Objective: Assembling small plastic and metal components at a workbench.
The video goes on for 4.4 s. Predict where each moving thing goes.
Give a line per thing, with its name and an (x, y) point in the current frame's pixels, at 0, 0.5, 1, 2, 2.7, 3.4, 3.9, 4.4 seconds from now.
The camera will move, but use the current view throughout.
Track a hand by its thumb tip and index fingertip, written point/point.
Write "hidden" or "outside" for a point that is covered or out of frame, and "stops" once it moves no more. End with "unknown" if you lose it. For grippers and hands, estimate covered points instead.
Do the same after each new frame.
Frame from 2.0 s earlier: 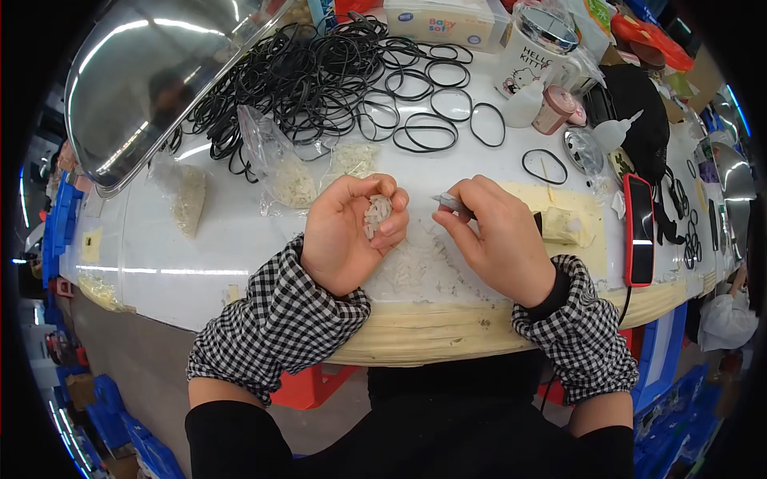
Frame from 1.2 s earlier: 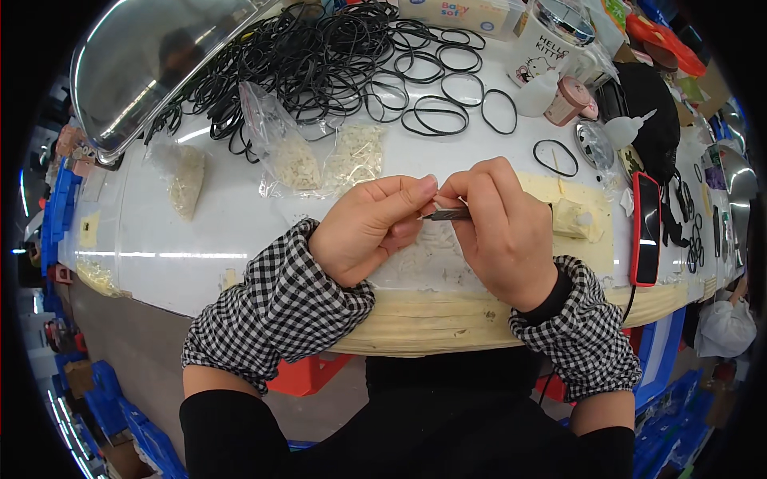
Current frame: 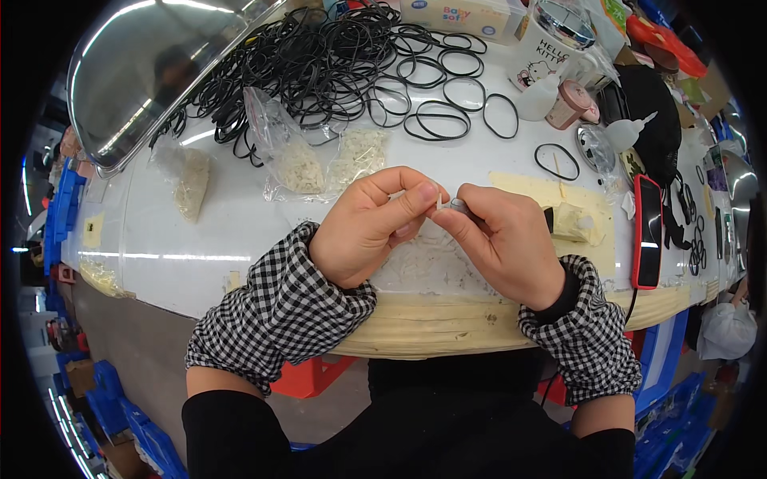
slim metal craft knife: (459, 206) (467, 211) (473, 192) (458, 233) (448, 240) (474, 204) (462, 207) (459, 214)
left hand: (426, 186)/(440, 200) (387, 166)/(401, 174) (425, 186)/(435, 198) (388, 155)/(404, 174) (386, 154)/(405, 169) (429, 182)/(433, 209) (428, 189)/(437, 209) (429, 192)/(437, 208)
right hand: (436, 219)/(478, 230) (455, 225)/(469, 215) (463, 203)/(475, 194) (457, 250)/(468, 241) (442, 250)/(453, 235) (441, 229)/(463, 207) (438, 223)/(474, 222) (437, 228)/(476, 229)

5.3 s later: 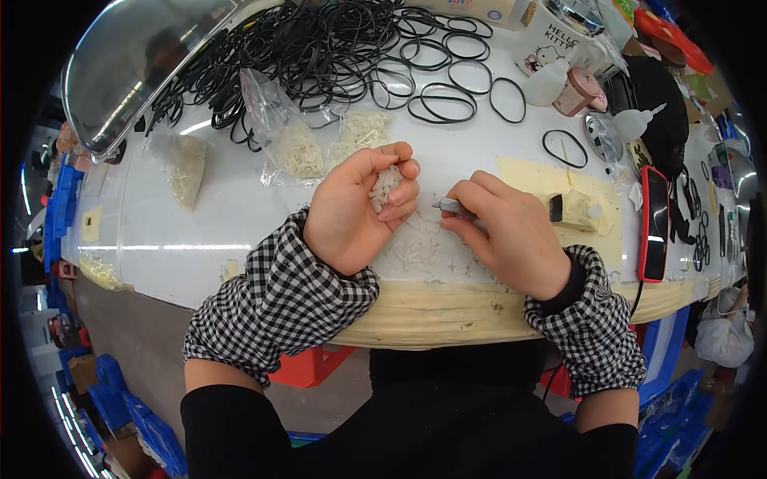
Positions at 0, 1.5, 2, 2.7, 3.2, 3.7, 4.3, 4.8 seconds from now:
slim metal craft knife: (453, 206) (468, 197) (471, 201) (475, 186) (447, 208) (507, 185) (515, 184) (520, 187)
tiny white plastic piece: hidden (450, 196) (448, 197) (434, 184) hidden hidden hidden hidden
left hand: (389, 153)/(403, 155) (438, 179)/(454, 201) (438, 178)/(450, 202) (427, 167)/(435, 183) (420, 158)/(415, 176) (421, 165)/(429, 175) (442, 180)/(448, 194) (443, 193)/(452, 207)
right hand: (453, 224)/(464, 209) (445, 214)/(482, 219) (446, 218)/(485, 223) (451, 206)/(482, 208) (448, 218)/(458, 205) (476, 193)/(480, 183) (471, 197)/(470, 170) (475, 189)/(480, 164)

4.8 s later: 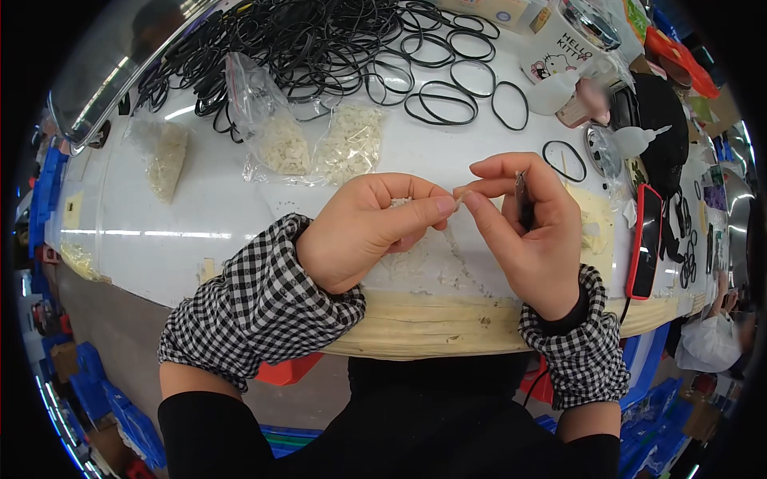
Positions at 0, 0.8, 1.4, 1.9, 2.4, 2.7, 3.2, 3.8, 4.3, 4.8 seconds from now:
slim metal craft knife: (524, 201) (480, 197) (473, 202) (483, 191) (471, 171) hidden hidden hidden hidden hidden
handful of small white plastic pieces: hidden hidden hidden (383, 200) (329, 204) (205, 179) (221, 155) (242, 108) hidden hidden
clear zip bag of white pieces: (271, 122) (271, 122) (271, 122) (271, 122) (271, 122) (271, 122) (275, 159) (282, 165) (282, 169) (274, 125)
tiny white plastic piece: (458, 200) (446, 190) (451, 200) (409, 181) hidden hidden hidden hidden hidden hidden
left hand: (441, 200)/(448, 215) (430, 177)/(444, 197) (437, 187)/(444, 203) (400, 159)/(413, 185) (323, 156)/(338, 170) (183, 156)/(193, 137) (193, 134)/(224, 108) (187, 68)/(255, 73) (199, 56)/(267, 83) (112, 277)/(139, 296)
right hand: (475, 198)/(483, 172) (448, 217)/(485, 207) (448, 214)/(484, 213) (459, 205)/(486, 207) (474, 175)/(481, 158) (273, 85)/(328, 80) (258, 108)/(270, 114) (258, 105)/(268, 104) (262, 113)/(273, 117) (467, 158)/(472, 140)

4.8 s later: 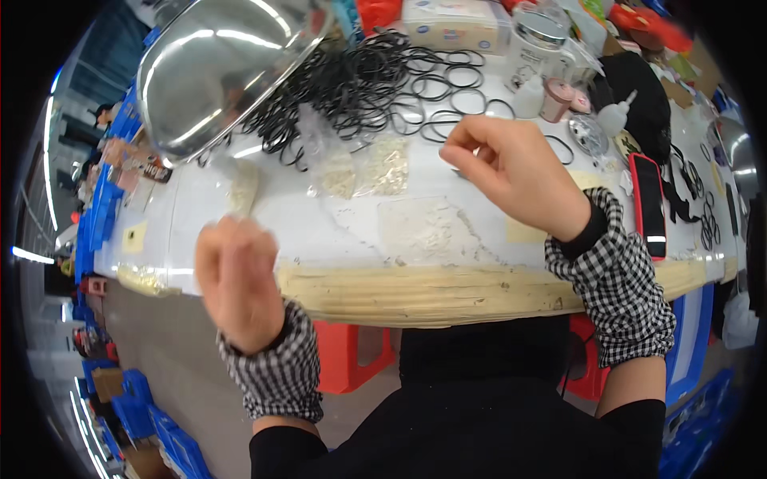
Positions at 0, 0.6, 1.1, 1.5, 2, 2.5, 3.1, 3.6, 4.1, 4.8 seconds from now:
right hand: (452, 157)/(456, 147) (631, 177)/(644, 172) (631, 205)/(662, 183) (641, 201)/(673, 183) (686, 216)/(692, 213) (690, 244)/(681, 243) (685, 232)/(677, 235) (683, 223)/(677, 226) (686, 219)/(679, 224) (674, 226)/(673, 230)

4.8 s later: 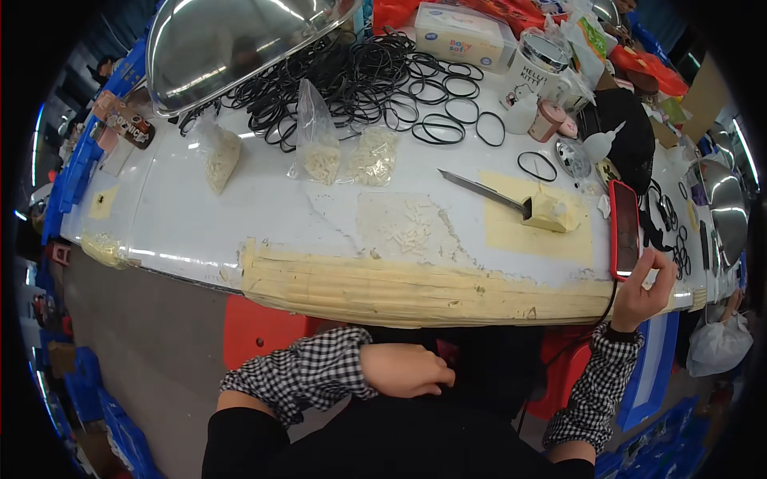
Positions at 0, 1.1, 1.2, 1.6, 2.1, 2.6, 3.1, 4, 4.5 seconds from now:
slim metal craft knife: (485, 192) (478, 155) (477, 168) (476, 202) (463, 197) (455, 187) (447, 194) (450, 197) (437, 198)
tiny white plastic piece: hidden hidden hidden hidden hidden (424, 187) (429, 196) (407, 162) hidden
left hand: (438, 391)/(445, 383) (427, 163)/(440, 168) (416, 167)/(430, 174) (421, 183)/(425, 186) (420, 179)/(434, 187) (417, 175)/(422, 188) (419, 183)/(425, 191) (399, 148)/(407, 155) (408, 160)/(414, 166)
right hand: (650, 248)/(649, 252) (465, 165)/(468, 162) (461, 178)/(468, 173) (452, 208)/(446, 190) (439, 200)/(445, 190) (439, 195)/(453, 193) (425, 208)/(454, 202) (438, 209)/(452, 204) (438, 207)/(444, 194)

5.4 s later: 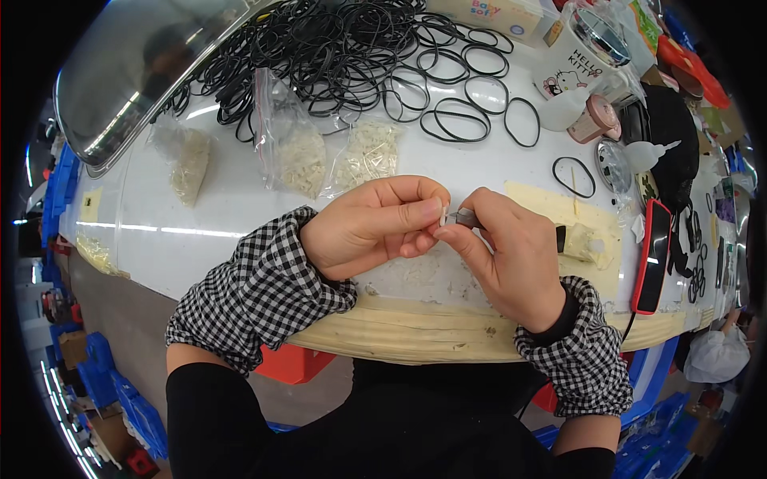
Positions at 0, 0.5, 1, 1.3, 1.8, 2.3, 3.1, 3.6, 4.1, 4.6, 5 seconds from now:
slim metal craft knife: (465, 219) (462, 222) (430, 220) (453, 203) (476, 209) (481, 209) (461, 222) (461, 222) (460, 226) (447, 223) (480, 219)
tiny white plastic piece: (443, 216) (443, 217) (388, 163) hidden hidden hidden hidden hidden hidden hidden hidden
left hand: (431, 201)/(444, 218) (430, 204)/(441, 219) (383, 146)/(399, 144) (407, 163)/(421, 163) (427, 191)/(441, 209) (430, 188)/(441, 206) (430, 207)/(441, 220) (430, 209)/(441, 222) (432, 209)/(439, 227) (389, 142)/(406, 147) (435, 203)/(462, 207)
right hand: (438, 231)/(473, 228) (438, 237)/(473, 233) (430, 233)/(446, 224) (451, 214)/(467, 204) (454, 212)/(460, 197) (446, 224)/(460, 211) (435, 239)/(471, 233) (436, 237)/(469, 231) (436, 244)/(471, 236) (447, 234)/(459, 223) (461, 217)/(467, 204)

